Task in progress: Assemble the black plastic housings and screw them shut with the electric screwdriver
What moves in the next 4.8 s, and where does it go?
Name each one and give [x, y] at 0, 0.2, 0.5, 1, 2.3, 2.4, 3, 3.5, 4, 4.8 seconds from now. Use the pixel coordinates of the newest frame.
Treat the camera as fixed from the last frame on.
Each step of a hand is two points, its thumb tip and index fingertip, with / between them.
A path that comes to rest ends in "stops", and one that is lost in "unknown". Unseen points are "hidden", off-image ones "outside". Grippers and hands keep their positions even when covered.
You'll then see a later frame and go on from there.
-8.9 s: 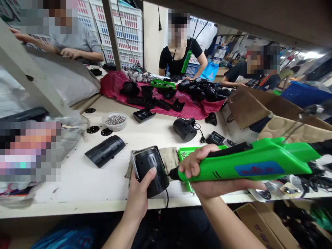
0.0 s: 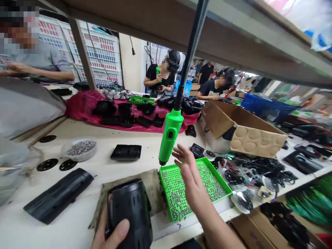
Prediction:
green electric screwdriver: [171, 135] [166, 134] [172, 142] [174, 151] [191, 175] [192, 170] [188, 152] [212, 186] [174, 161] [187, 178]
black plastic housing with bracket and cord: hidden hidden [119, 217] [123, 215] [120, 215] [119, 217] [118, 213] [124, 211] [127, 208] [127, 214]
right hand: [178, 162]/[175, 146] [176, 132]/[160, 127] [180, 145]/[158, 136] [157, 165]/[157, 147] [182, 189]/[160, 162] [177, 184]/[158, 157] [191, 169]/[163, 146] [188, 233]/[152, 171] [148, 190]/[133, 163] [155, 208]/[135, 168]

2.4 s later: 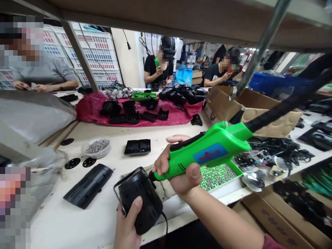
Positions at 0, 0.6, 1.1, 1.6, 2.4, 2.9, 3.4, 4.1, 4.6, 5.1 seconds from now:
green electric screwdriver: [202, 152] [196, 138] [222, 160] [185, 144] [198, 157] [175, 167] [209, 194] [207, 170] [189, 218] [185, 209]
black plastic housing with bracket and cord: [140, 201] [139, 198] [144, 195] [146, 193] [147, 197] [147, 193] [138, 194] [139, 193] [142, 192] [144, 194]
left hand: [139, 191]/[131, 183] [144, 191]/[132, 182] [150, 186]/[139, 176] [150, 183]/[141, 175] [151, 186]/[143, 177] [151, 186]/[144, 176] [137, 187]/[133, 178] [139, 185]/[132, 178] [145, 184]/[138, 178] [147, 187]/[134, 176]
right hand: [190, 164]/[169, 144] [201, 151]/[173, 135] [205, 196]/[167, 154] [166, 169]/[148, 150] [174, 182]/[151, 154] [158, 196]/[138, 165] [233, 213]/[188, 168] [213, 186]/[179, 165] [186, 239]/[151, 207] [184, 190]/[176, 202]

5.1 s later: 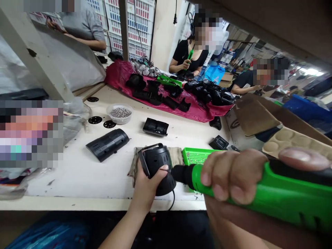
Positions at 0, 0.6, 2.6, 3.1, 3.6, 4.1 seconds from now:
green electric screwdriver: [275, 192] [239, 134] [244, 162] [223, 144] [301, 151] [303, 160]
black plastic housing with bracket and cord: [157, 169] [157, 168] [152, 166] [152, 172] [146, 171] [147, 169]
left hand: [164, 164]/[149, 151] [162, 161]/[150, 151] [164, 163]/[147, 149] [160, 163]/[143, 148] [137, 167]/[136, 156] [144, 163]/[144, 155]

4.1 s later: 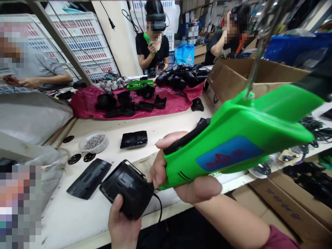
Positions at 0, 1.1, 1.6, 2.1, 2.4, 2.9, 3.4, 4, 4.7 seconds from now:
green electric screwdriver: [228, 144] [224, 141] [144, 110] [144, 110] [144, 110] [144, 110] [144, 110] [164, 125] [140, 151]
black plastic housing with bracket and cord: [128, 190] [129, 187] [126, 176] [137, 184] [140, 181] [139, 183] [131, 188] [132, 192] [133, 189]
left hand: [118, 188]/[123, 176] [127, 184]/[127, 174] [93, 181]/[122, 163] unknown
right hand: [217, 191]/[161, 145] [210, 172]/[166, 140] [139, 184]/[144, 143] [132, 198]/[138, 164] [142, 194]/[147, 161] [141, 195]/[144, 164] [162, 169]/[157, 150] [154, 144]/[153, 120] [127, 180]/[130, 134]

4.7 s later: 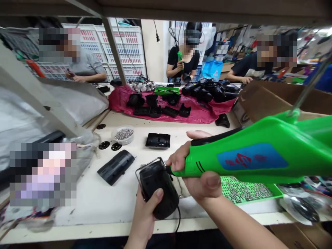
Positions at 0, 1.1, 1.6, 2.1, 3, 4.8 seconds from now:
green electric screwdriver: [249, 154] [211, 150] hidden hidden hidden hidden
left hand: [160, 183]/[152, 172] [161, 184]/[150, 170] [162, 182]/[144, 166] [163, 182]/[146, 164] [161, 179]/[140, 165] [160, 181]/[143, 164]
right hand: [208, 176]/[191, 135] [205, 164]/[186, 131] unknown

